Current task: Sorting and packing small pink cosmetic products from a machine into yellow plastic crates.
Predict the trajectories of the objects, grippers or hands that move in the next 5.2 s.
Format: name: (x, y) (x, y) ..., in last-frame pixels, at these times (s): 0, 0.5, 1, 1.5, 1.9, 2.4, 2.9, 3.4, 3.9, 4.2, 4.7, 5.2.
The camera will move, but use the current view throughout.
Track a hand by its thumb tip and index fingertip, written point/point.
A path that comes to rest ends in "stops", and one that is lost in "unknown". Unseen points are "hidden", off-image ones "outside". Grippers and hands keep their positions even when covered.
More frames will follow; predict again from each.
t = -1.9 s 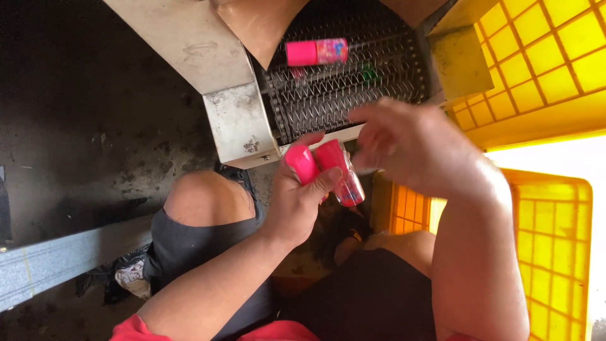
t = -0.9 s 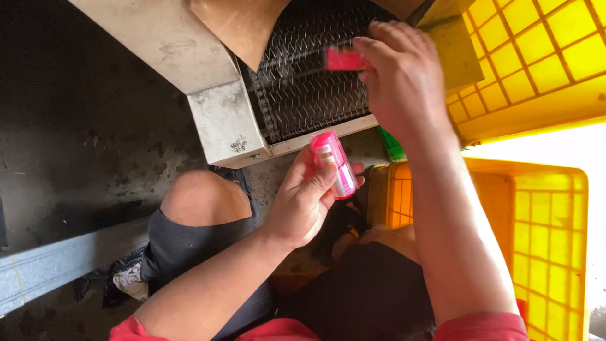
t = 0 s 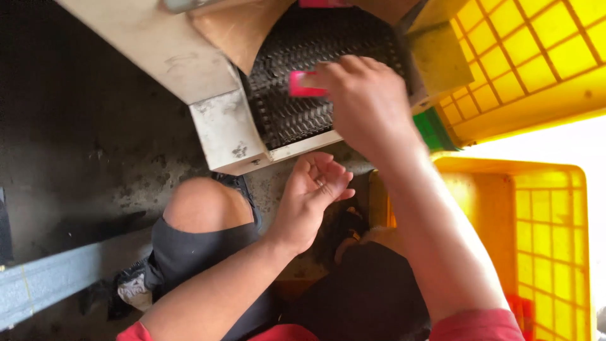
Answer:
pink cosmetic bottle: (312, 83) (450, 78) hidden hidden hidden hidden hidden hidden hidden hidden hidden hidden
bunch of pink cosmetic bottles: hidden hidden (486, 283) (486, 283) (484, 268) (486, 273) (494, 277) (545, 296) outside outside (382, 263) (344, 243)
left hand: (341, 179)/(334, 160) (383, 200)/(382, 183) (553, 278)/(550, 261) (466, 280)/(438, 266) (461, 268)/(450, 265) (466, 273)/(466, 270) (469, 271)/(467, 269) (522, 288)/(513, 285) (595, 305)/(601, 308) (536, 289)/(554, 276) (355, 252)/(374, 235) (321, 237)/(341, 220)
right hand: (337, 90)/(318, 71) (501, 125)/(508, 104) (545, 331)/(553, 318) (482, 278)/(489, 270) (478, 275)/(487, 266) (474, 276)/(483, 270) (486, 284)/(482, 278) (518, 293)/(527, 284) outside (555, 313)/(577, 279) (380, 269)/(394, 223) (369, 249)/(364, 199)

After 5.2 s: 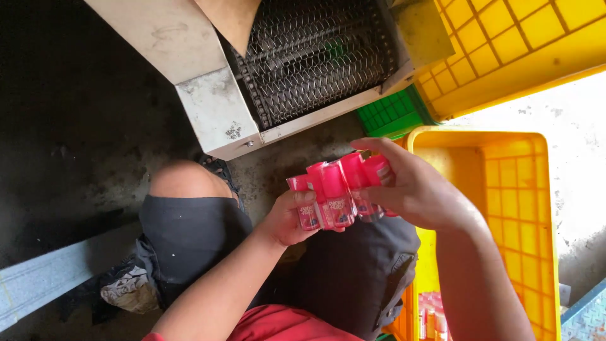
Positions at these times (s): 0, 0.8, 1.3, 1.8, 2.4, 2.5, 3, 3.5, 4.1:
bunch of pink cosmetic bottles: (339, 191) (327, 192) (327, 186) (321, 186) (320, 185) (319, 183) (322, 177) (321, 180) (317, 180)
pink cosmetic bottle: hidden (376, 114) (350, 54) outside hidden hidden hidden hidden hidden
pink cosmetic bottle: hidden (395, 90) (332, 35) (325, 51) (281, 59) (287, 50) (275, 10) hidden hidden
pink cosmetic bottle: hidden hidden hidden hidden hidden hidden (336, 164) (336, 54) outside
left hand: (310, 197)/(330, 179) (312, 196)/(333, 182) (313, 190)/(330, 176) (308, 188)/(325, 174) (307, 188)/(326, 172) (305, 187)/(321, 172) (315, 182)/(331, 167) (311, 185)/(329, 163) (313, 187)/(325, 164)
right hand: (365, 200)/(355, 150) (382, 112)/(377, 87) (351, 18)/outside (350, 74)/(327, 24) (300, 71)/(281, 45) (311, 63)/(292, 29) (339, 192)/(331, 141) (357, 53)/(348, 47) (328, 195)/(324, 146)

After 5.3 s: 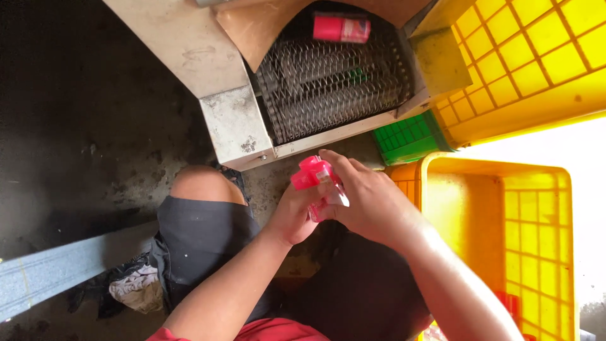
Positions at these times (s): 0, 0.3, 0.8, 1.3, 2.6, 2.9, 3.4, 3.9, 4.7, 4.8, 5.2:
bunch of pink cosmetic bottles: (317, 186) (315, 186) (319, 189) (322, 183) (329, 181) (321, 177) (322, 90) (317, 62) hidden hidden hidden
pink cosmetic bottle: (331, 186) (333, 177) (300, 83) (305, 41) hidden hidden hidden hidden hidden hidden hidden
pink cosmetic bottle: hidden hidden (323, 184) (335, 175) (345, 42) (345, 42) (345, 42) hidden hidden hidden hidden
left hand: (323, 187)/(328, 169) (325, 187)/(326, 167) (325, 187)/(329, 162) (334, 184)/(316, 151) (333, 184)/(316, 157) (334, 186)/(318, 165) (338, 187)/(315, 155) (351, 199)/(341, 168) (475, 339)/(451, 316) (455, 328)/(432, 307) (453, 324)/(427, 304)
right hand: (315, 219)/(321, 151) (329, 196)/(328, 162) (320, 88)/(302, 60) (332, 210)/(331, 152) (345, 177)/(345, 150) (330, 203)/(334, 168) (339, 97)/(326, 85) (485, 197)/(484, 172) (467, 325)/(487, 305) (460, 319)/(478, 301) (453, 314)/(472, 302)

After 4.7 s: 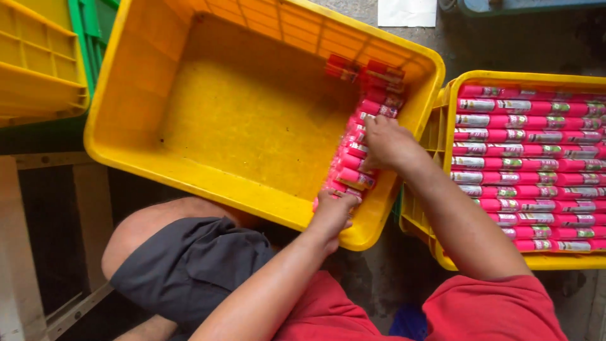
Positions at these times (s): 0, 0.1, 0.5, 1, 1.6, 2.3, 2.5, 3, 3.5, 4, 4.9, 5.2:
bunch of pink cosmetic bottles: (352, 172) (352, 172) (352, 172) (352, 172) (352, 172) (347, 166) (348, 166) (344, 168) (344, 164) (175, 283) outside outside
left hand: (361, 200)/(339, 193) (356, 194)/(334, 193) (359, 186)/(332, 191) (360, 182)/(333, 189) (358, 182)/(331, 187) (356, 181)/(330, 181) (348, 179)/(328, 179) (345, 174)/(327, 173) (324, 161)/(323, 151) (132, 339)/(148, 267) outside outside
right hand: (367, 172)/(370, 122) (364, 169)/(366, 125) (357, 171)/(365, 132) (355, 172)/(367, 131) (356, 171)/(368, 132) (361, 171)/(362, 137) (361, 169)/(360, 136) (354, 187)/(353, 160) (334, 176)/(334, 133) outside/(132, 251) outside outside

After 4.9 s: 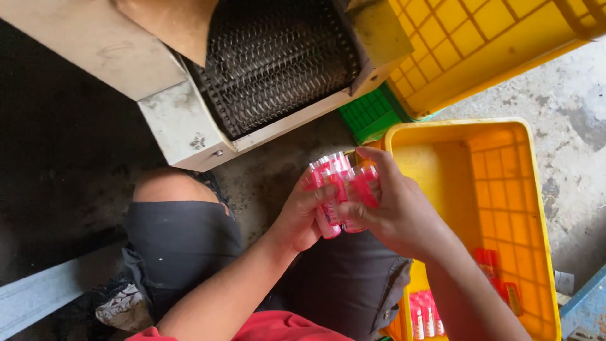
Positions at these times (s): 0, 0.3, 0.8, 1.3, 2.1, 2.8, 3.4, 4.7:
bunch of pink cosmetic bottles: (341, 193) (324, 186) (311, 187) (308, 183) (306, 181) (303, 179) (298, 176) (304, 180)
pink cosmetic bottle: hidden hidden (340, 142) (323, 77) (272, 15) hidden hidden hidden
pink cosmetic bottle: hidden hidden (365, 142) (359, 75) (304, 39) (251, 60) (238, 13) hidden
pink cosmetic bottle: hidden hidden hidden hidden hidden hidden (308, 163) outside
left hand: (333, 190)/(341, 166) (312, 189)/(314, 161) (309, 179)/(306, 162) (308, 174)/(305, 159) (302, 180)/(307, 159) (300, 175)/(304, 157) (302, 167)/(300, 147) (304, 163)/(305, 153)
right hand: (347, 213)/(362, 154) (333, 202)/(338, 151) (328, 166)/(336, 121) (331, 110)/(344, 76) (302, 74)/(308, 14) (270, 81)/(246, 43) (311, 186)/(319, 130) (321, 165)/(319, 119)

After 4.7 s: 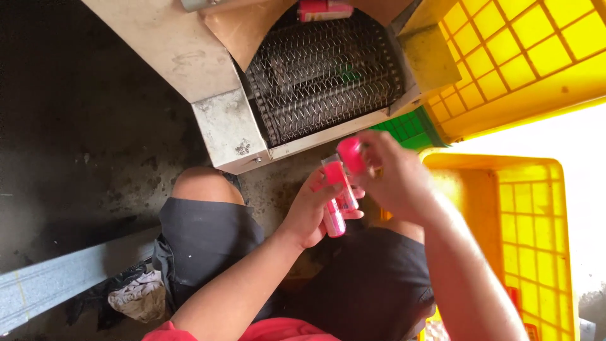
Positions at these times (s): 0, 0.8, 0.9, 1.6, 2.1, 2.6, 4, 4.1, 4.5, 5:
pink cosmetic bottle: (354, 155) (304, 43) (304, 43) hidden hidden hidden hidden hidden hidden hidden
pink cosmetic bottle: hidden (341, 185) (341, 185) (317, 71) (315, 19) (315, 19) hidden hidden hidden hidden
bunch of pink cosmetic bottles: hidden hidden hidden hidden hidden hidden (506, 318) (506, 318) (477, 285) (472, 279)
left hand: (341, 179)/(341, 167) (342, 195)/(344, 175) (347, 197)/(346, 180) (334, 194)/(332, 163) (339, 185)/(335, 171) (346, 189)/(333, 171) (495, 259)/(494, 234) (513, 283)/(512, 264) (485, 306)/(471, 298) (483, 300)/(462, 287)
right hand: (359, 182)/(361, 137) (349, 157)/(358, 143) (345, 200)/(346, 158) (347, 75)/(339, 69) (359, 227)/(352, 182) (343, 233)/(348, 174) (528, 319)/(531, 309) (513, 313)/(521, 302) (485, 276)/(500, 278) (483, 291)/(478, 287)

